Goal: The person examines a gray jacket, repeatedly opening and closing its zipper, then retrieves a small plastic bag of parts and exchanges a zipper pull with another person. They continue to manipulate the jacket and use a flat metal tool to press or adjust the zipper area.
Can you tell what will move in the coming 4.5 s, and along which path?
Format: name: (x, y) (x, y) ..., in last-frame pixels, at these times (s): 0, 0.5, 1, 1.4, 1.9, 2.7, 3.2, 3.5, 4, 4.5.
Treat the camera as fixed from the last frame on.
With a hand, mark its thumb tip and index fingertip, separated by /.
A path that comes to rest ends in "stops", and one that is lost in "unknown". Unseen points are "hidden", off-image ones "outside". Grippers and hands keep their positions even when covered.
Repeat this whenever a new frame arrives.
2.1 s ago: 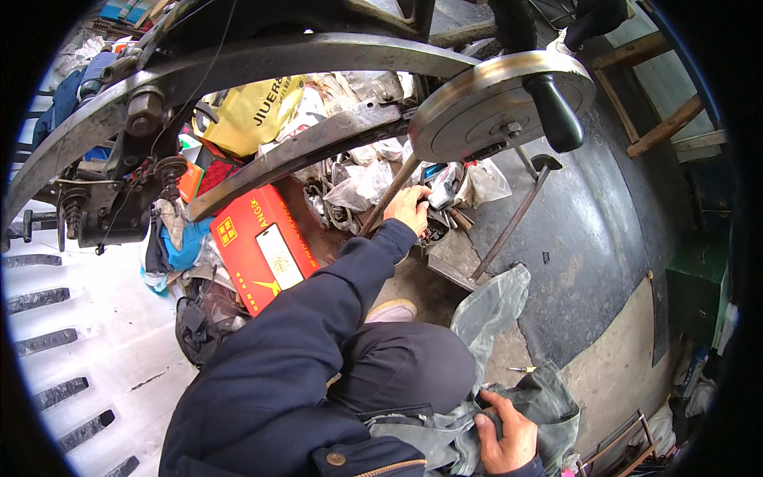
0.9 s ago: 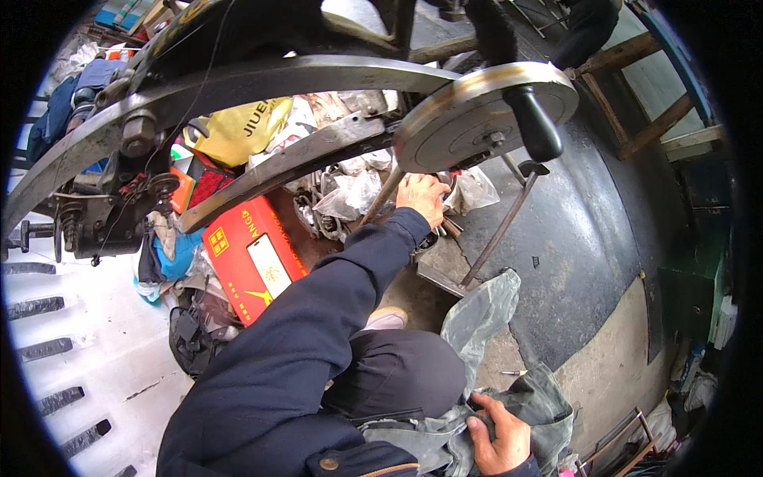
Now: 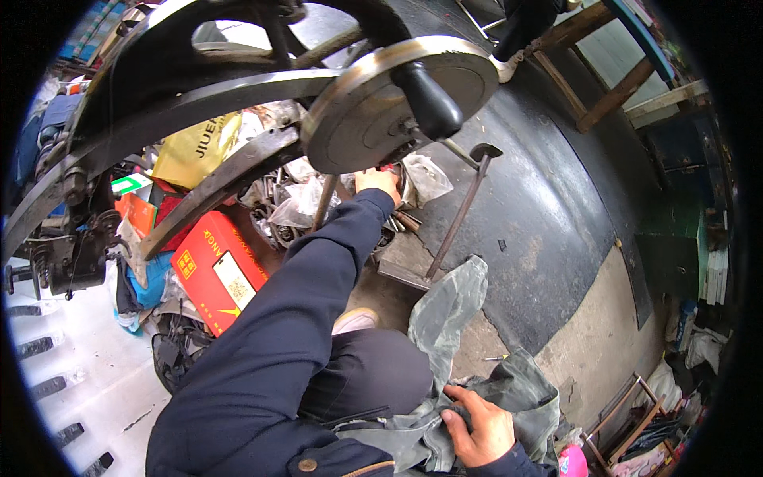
gray jacket: (435, 411) (437, 408) (435, 408) (433, 408) (436, 409) (430, 408) (429, 409) (428, 409) (436, 435) (436, 435)
small clear plastic bag of parts: hidden hidden hidden hidden hidden (369, 179) (369, 179) (367, 184) (404, 205) (478, 281)
left hand: (389, 188)/(391, 184) (375, 169)/(373, 167) (356, 181)/(362, 168) (379, 207)/(390, 187) (385, 207)/(391, 191) (365, 171)/(363, 168) (378, 203)/(369, 199) (357, 187)/(355, 186) (388, 206)/(390, 203) (474, 299)/(473, 298)
right hand: (445, 413)/(450, 388) (445, 412)/(448, 388) (446, 412)/(449, 389) (446, 412)/(448, 388) (445, 412)/(448, 390) (445, 414)/(447, 390) (446, 415)/(448, 390) (446, 414)/(449, 390) (472, 319)/(468, 305) (489, 288)/(474, 286)

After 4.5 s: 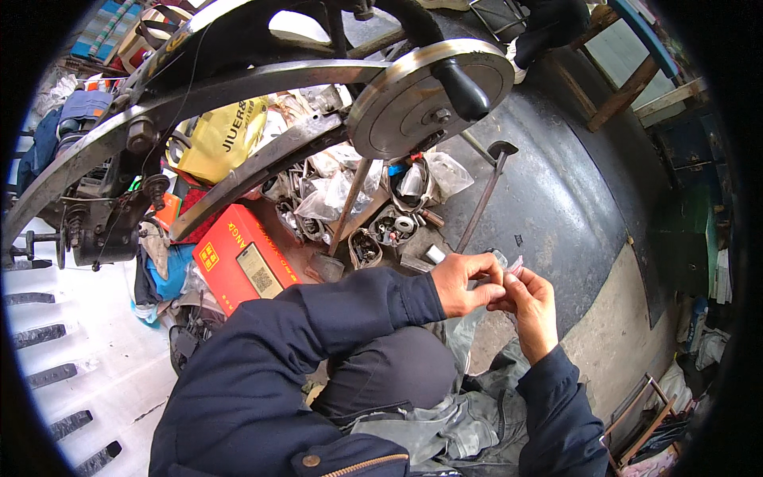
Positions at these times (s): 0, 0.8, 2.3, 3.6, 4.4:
small clear plastic bag of parts: (498, 267) (502, 270) (514, 272) (520, 279) (555, 293)
left hand: (495, 285)/(494, 284) (489, 290)/(488, 279) (490, 256)/(496, 220) (485, 260)/(496, 255) (545, 58)/(548, 64)
right hand: (509, 275)/(495, 273) (502, 281)/(493, 285) (540, 257)/(514, 250) (532, 257)/(513, 253) (560, 268)/(538, 258)

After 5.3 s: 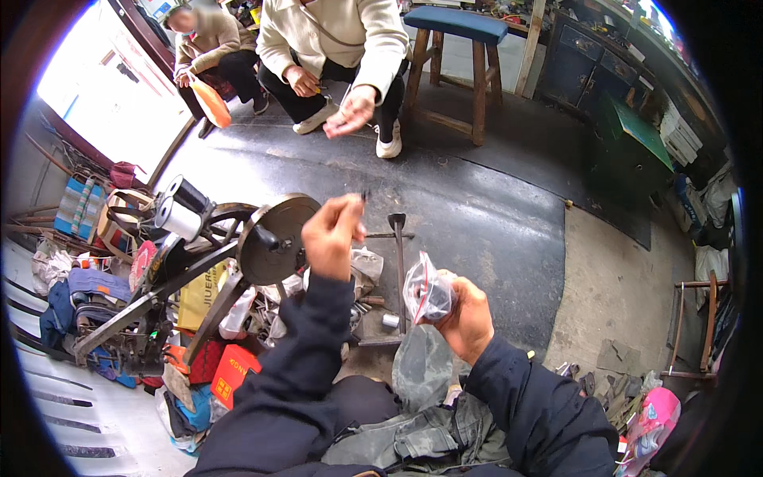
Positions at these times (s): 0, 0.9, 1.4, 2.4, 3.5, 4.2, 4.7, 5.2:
small clear plastic bag of parts: (428, 295) (421, 298) (373, 300) (376, 292) stops
left hand: (355, 203)/(362, 201) (407, 292)/(403, 274) (375, 290)/(378, 286) (355, 369)/(357, 365) (352, 328)/(347, 325) (353, 325)/(349, 323) (349, 327)/(344, 325) (346, 329)/(345, 326)
right hand: (449, 280)/(424, 275) (443, 283)/(425, 276) (423, 300)/(422, 286) (437, 311)/(431, 303) (434, 317)/(429, 311) stops

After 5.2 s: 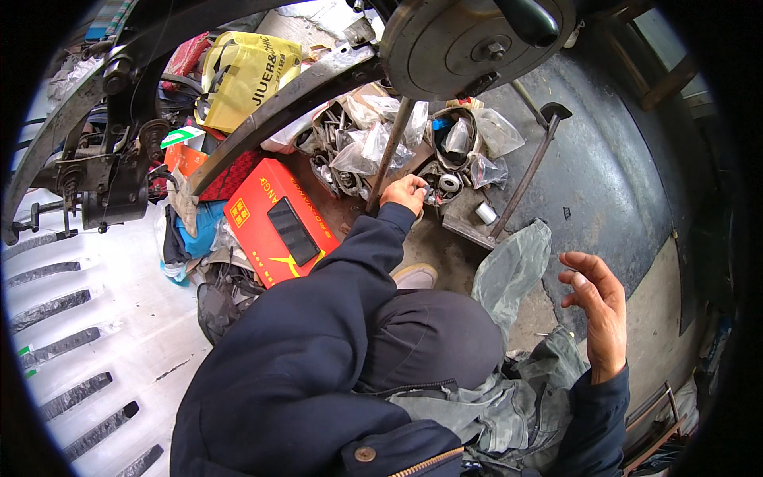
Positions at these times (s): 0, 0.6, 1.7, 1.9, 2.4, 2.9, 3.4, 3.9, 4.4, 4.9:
small metal zipper pull: (427, 191) (557, 143) (596, 33) (591, 26) (592, 28) (593, 29) hidden hidden hidden hidden
left hand: (423, 190)/(423, 186) (543, 150)/(547, 144) (590, 30)/(593, 31) (585, 22)/(589, 24) (578, 17)/(580, 19) (578, 24)/(587, 22) (579, 51)/(581, 41) (413, 184)/(412, 176) (557, 142)/(560, 129) (610, 36)/(594, 25)
right hand: (577, 276)/(567, 258) (560, 273)/(553, 255) (559, 267)/(545, 249) (558, 268)/(545, 251) (558, 268)/(544, 249) (559, 268)/(545, 249) (562, 269)/(550, 252) (571, 275)/(558, 257) (563, 271)/(551, 254) (562, 272)/(550, 251)

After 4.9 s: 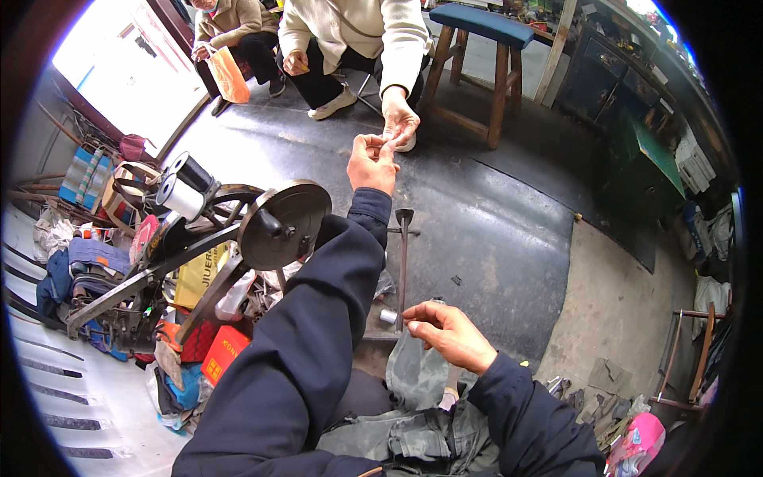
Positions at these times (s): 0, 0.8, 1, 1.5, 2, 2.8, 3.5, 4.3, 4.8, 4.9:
gray jacket: (417, 429) (417, 429) (417, 429) (417, 429) (417, 429) (402, 459) (389, 448) (415, 459) (425, 466) (428, 466)
small black zipper slider: (387, 142) (305, 374) (265, 375) (255, 388) (244, 388) stops
left hand: (391, 140)/(380, 141) (306, 371)/(307, 368) (265, 372)/(265, 369) (252, 390)/(252, 385) (277, 370)/(282, 365) outside/(345, 451) (311, 432)/(319, 409) (335, 452)/(341, 451) (343, 460)/(356, 449) (353, 468)/(367, 460)
right hand: (411, 324)/(404, 317) (431, 318)/(424, 313) (422, 316)/(420, 311) (422, 318)/(422, 313) (426, 378)/(428, 356) (413, 456)/(416, 442) (447, 429)/(438, 417) (459, 455)/(459, 450) outside (443, 476)/outside

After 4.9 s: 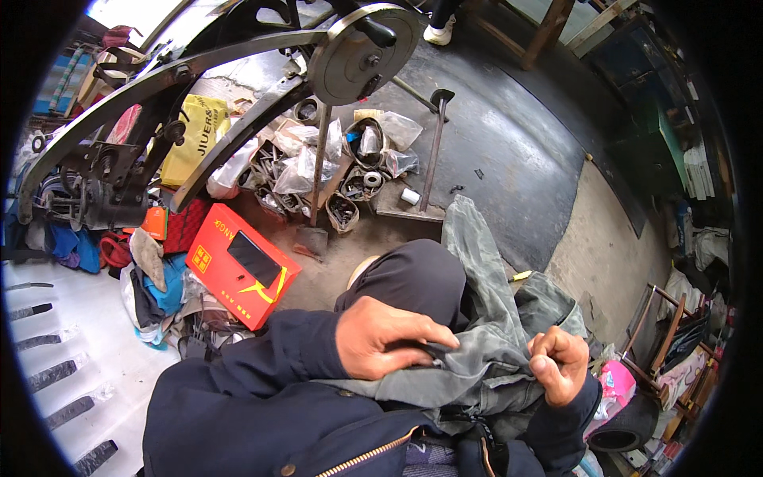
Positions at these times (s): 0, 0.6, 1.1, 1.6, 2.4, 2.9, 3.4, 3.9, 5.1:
gray jacket: (479, 358) (479, 347) (483, 357) (501, 344) (444, 390) (409, 391) (463, 364) (471, 360) (433, 393)
left hand: (423, 360)/(449, 345) (442, 370)/(453, 362) (439, 372)/(450, 364) (412, 359)/(433, 342) (340, 393)/(327, 353) (303, 386)/(294, 352) (322, 354)/(332, 327) (366, 398)/(397, 397) (386, 421)/(379, 412)
right hand: (527, 360)/(539, 365) (510, 281)/(520, 275) (481, 322)/(467, 305) (609, 299)/(609, 296) (648, 348)/(654, 331) (582, 281)/(570, 247) (585, 362)/(588, 331) (539, 418)/(550, 409) (427, 432)/(433, 414)

